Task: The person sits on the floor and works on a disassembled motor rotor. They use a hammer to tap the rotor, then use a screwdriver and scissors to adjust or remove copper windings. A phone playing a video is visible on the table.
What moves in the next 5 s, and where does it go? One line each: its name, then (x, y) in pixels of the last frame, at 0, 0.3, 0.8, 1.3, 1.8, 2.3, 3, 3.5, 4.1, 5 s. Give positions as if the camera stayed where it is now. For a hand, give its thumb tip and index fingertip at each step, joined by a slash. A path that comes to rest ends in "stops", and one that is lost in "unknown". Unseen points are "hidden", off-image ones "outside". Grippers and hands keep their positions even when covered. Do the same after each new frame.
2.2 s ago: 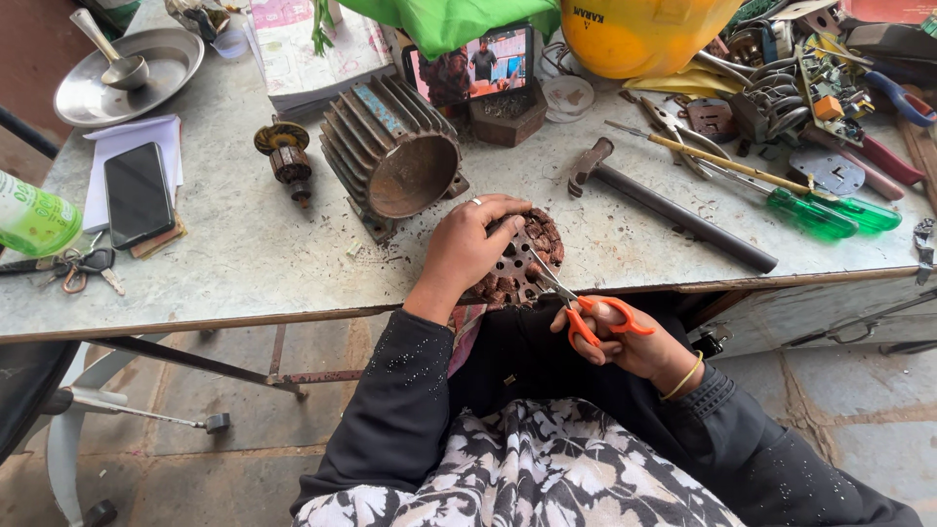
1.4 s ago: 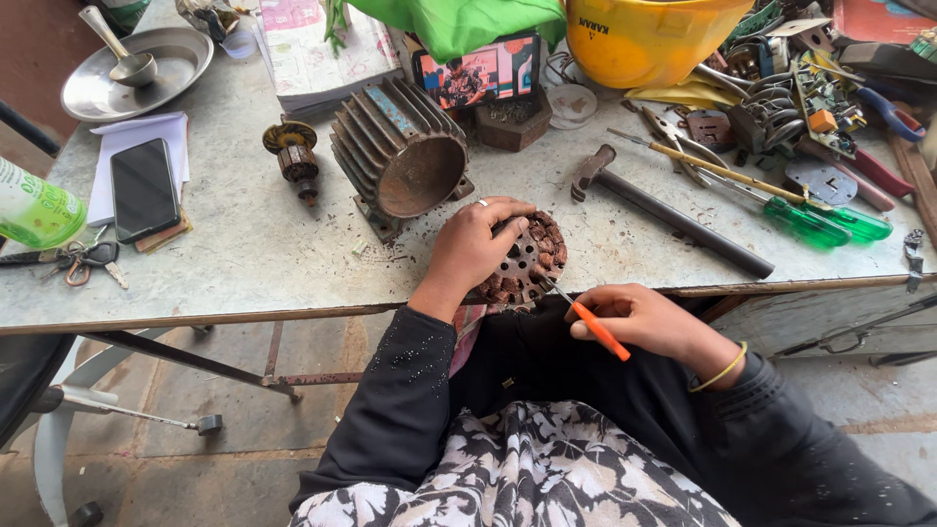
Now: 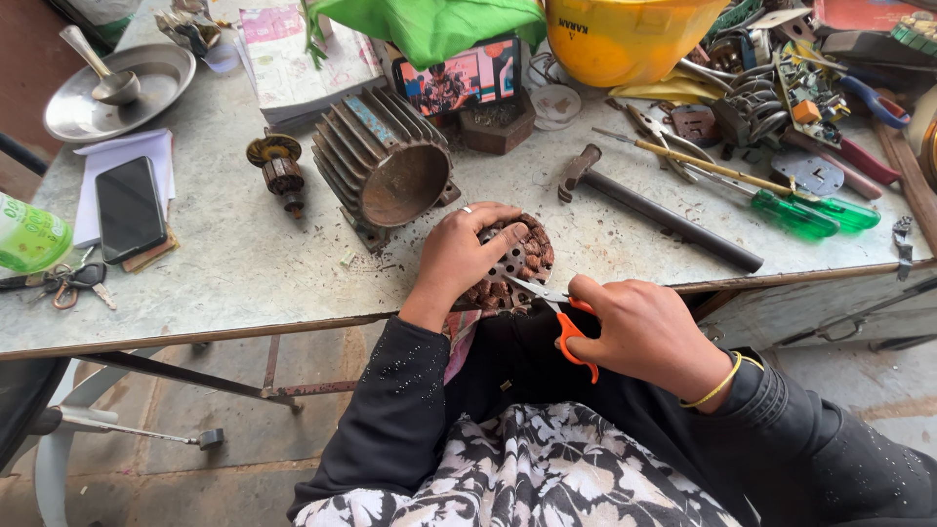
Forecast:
orange-handled scissors: (562, 306) (560, 308) (568, 310) (565, 308) (552, 312) (564, 308) (568, 310) (562, 313) (605, 335) (601, 334)
right hand: (573, 338)/(585, 300) (570, 342)/(579, 302) (573, 316)/(565, 311) (566, 322)/(565, 320) (552, 351)/(572, 313) (577, 347)/(578, 291) (572, 336)/(573, 311) (580, 317)/(559, 338) (603, 369)/(606, 323) (613, 365)/(603, 322)

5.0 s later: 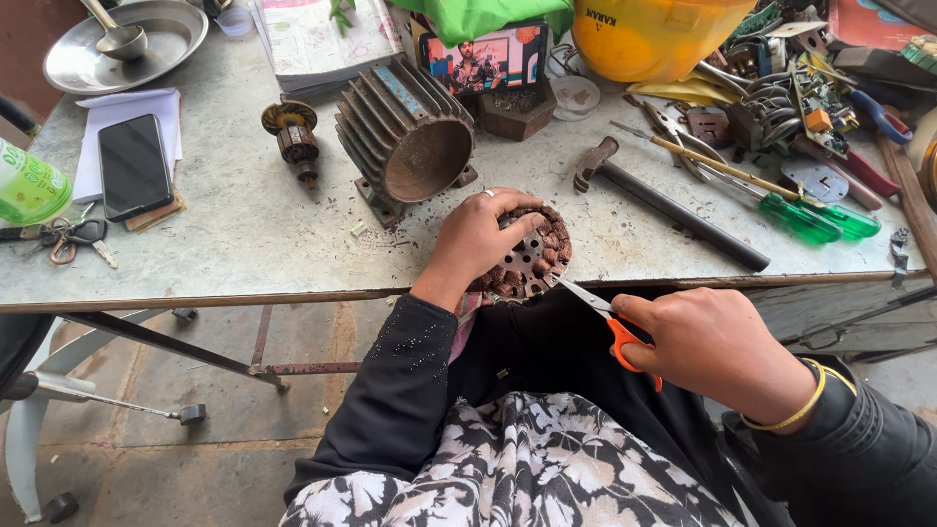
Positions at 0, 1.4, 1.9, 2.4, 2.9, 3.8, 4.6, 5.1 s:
orange-handled scissors: (613, 318) (604, 309) (595, 300) (588, 303) (594, 296) (612, 334) (580, 304) (573, 293)
right hand: (624, 348)/(615, 307) (612, 345)/(611, 302) (606, 327)/(600, 289) (589, 333)/(585, 297) (614, 293)/(575, 308) (614, 364)/(627, 332) (578, 345)/(608, 295) (573, 330)/(593, 284)

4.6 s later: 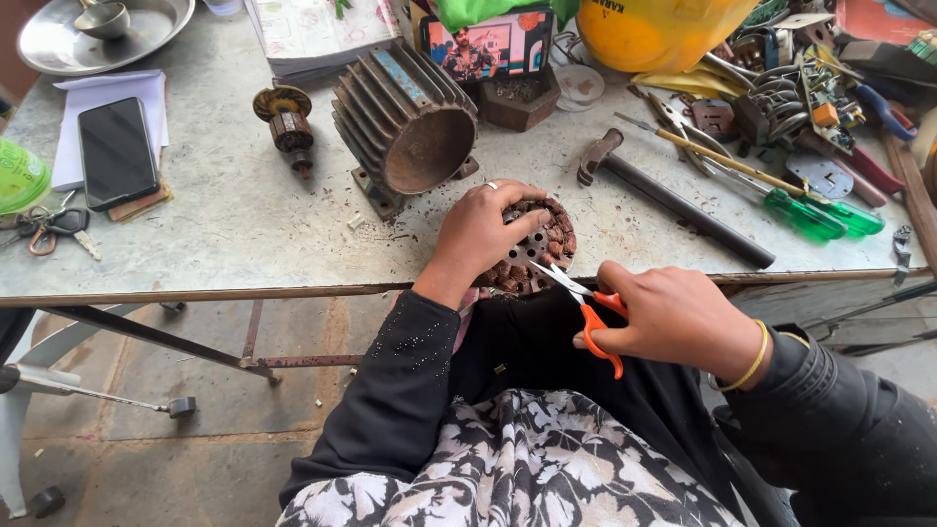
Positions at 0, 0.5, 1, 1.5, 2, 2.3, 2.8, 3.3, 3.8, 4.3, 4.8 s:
orange-handled scissors: (584, 300) (577, 289) (580, 288) (573, 292) (567, 298) (571, 299) (564, 301) (559, 312) (554, 308) (561, 313) (538, 318)
left hand: (549, 217)/(541, 199) (548, 195)/(537, 198) (549, 197)/(537, 195) (541, 197)/(532, 194) (539, 198)/(532, 198) (539, 198)/(534, 196) (534, 202)/(535, 192) (536, 210)/(535, 201) (518, 227)/(508, 199) (585, 388)/(552, 328) (574, 373)/(535, 330)
right hand: (582, 343)/(613, 291) (577, 326)/(597, 280) (571, 323)/(592, 293) (561, 330)/(587, 304) (562, 329)/(561, 313) (570, 327)/(563, 315) (556, 332)/(565, 333) (554, 341)/(552, 333) (567, 336)/(552, 306) (588, 357)/(578, 322) (592, 323)/(582, 295)

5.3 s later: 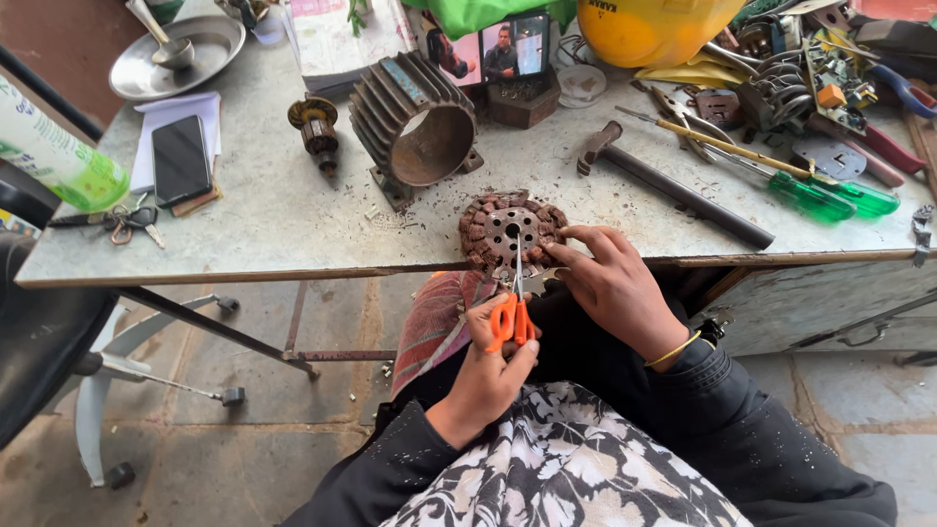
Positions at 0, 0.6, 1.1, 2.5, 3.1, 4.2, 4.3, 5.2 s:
orange-handled scissors: (517, 300) (486, 276) (484, 265) (487, 273) (503, 281) (491, 286) (491, 286) (559, 280)
round motor core with copper windings: (512, 234) (521, 223) (521, 220) (530, 214) stops
metal claw hammer: (665, 184) (665, 184) (665, 184) (667, 182) (651, 176) (617, 241) (639, 206) (614, 217)
left hand: (531, 346)/(506, 303) (494, 309)/(475, 271) (486, 289)/(480, 265) (495, 292)/(475, 265) (511, 297)/(490, 266) (503, 294)/(481, 277) (501, 296)/(479, 275) (492, 280)/(485, 252)
right hand: (562, 279)/(551, 246) (551, 277)/(542, 245) (546, 266)/(535, 233) (668, 214)/(675, 180) (678, 231)/(683, 183) (664, 296)/(634, 238) (689, 281)/(662, 219) (650, 279)/(634, 220)

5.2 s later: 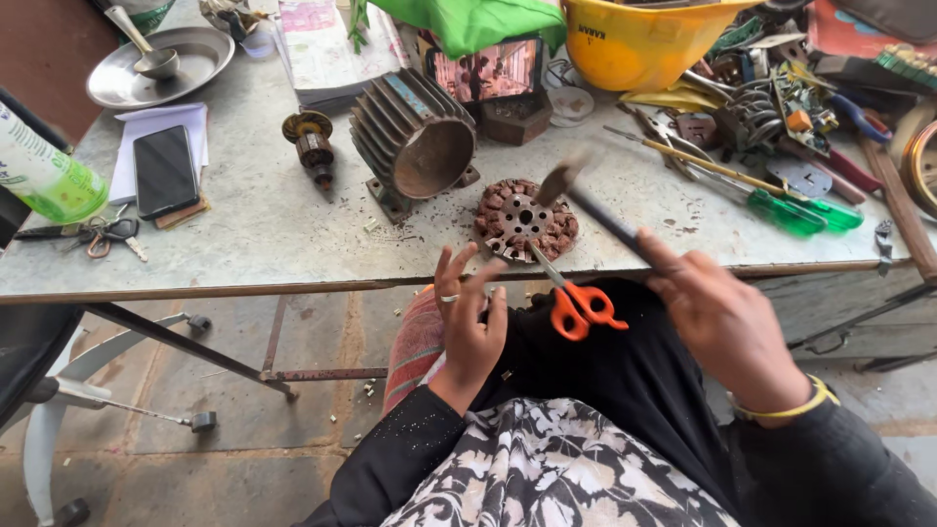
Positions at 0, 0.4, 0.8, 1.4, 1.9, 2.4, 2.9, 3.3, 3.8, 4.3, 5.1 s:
orange-handled scissors: (567, 290) (564, 301) (561, 312) (557, 326) (557, 337) (578, 321) (598, 294) (602, 285) (615, 286) (601, 284) (594, 290)
round motor core with copper windings: (526, 221) (526, 221) (526, 221) (526, 221) (526, 221) (526, 221) (528, 224) (524, 241) stops
metal claw hammer: (615, 230) (638, 228) (668, 217) stops
left hand: (499, 291)/(494, 263) (548, 327)/(552, 299) (522, 328)/(530, 317) (556, 331)/(563, 322) (545, 329)/(553, 314) (517, 267)/(516, 244) (552, 206)/(548, 180) (543, 219)/(511, 196) (532, 216)/(512, 197) (526, 223)/(516, 197) (523, 220)/(514, 198)
right hand: (659, 287)/(643, 231) (663, 282)/(664, 231) (695, 261)/(693, 218) (617, 309)/(599, 293) (581, 350)/(554, 330) (583, 352)/(566, 329) (611, 325)/(599, 283) (611, 321)/(618, 273) (626, 324)/(620, 268) (609, 314)/(608, 269) (597, 316)/(602, 282)

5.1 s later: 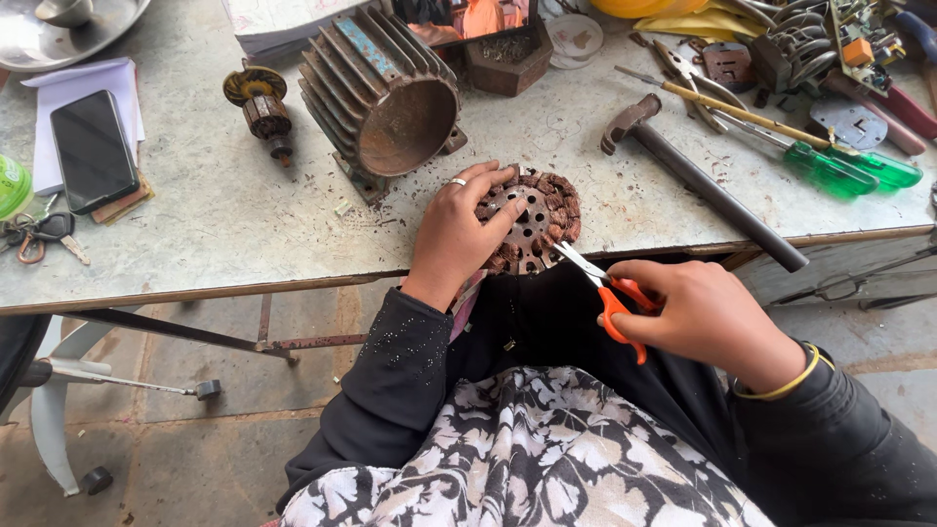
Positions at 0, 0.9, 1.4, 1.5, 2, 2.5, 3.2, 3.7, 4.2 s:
orange-handled scissors: (605, 285) (611, 283) (599, 298) (588, 292) (593, 295) (665, 271) (672, 272) (682, 257) (682, 243)
round motor core with copper windings: (526, 221) (526, 222) (526, 222) (526, 221) (527, 222) (528, 221) (542, 190) (532, 190) (552, 187)
left hand: (521, 203)/(509, 174) (523, 204)/(510, 174) (522, 204)/(509, 173) (520, 204)/(509, 174) (521, 203)/(508, 173) (529, 208)/(508, 169) (546, 218)/(532, 188) (566, 118)/(543, 129) (622, 201)/(551, 125)
right hand: (608, 317)/(614, 274) (621, 319)/(618, 271) (599, 337)/(604, 287) (596, 330)/(597, 287) (602, 332)/(603, 280) (669, 306)/(686, 264) (674, 312)/(670, 266) (686, 298)/(684, 255) (690, 273)/(686, 231)

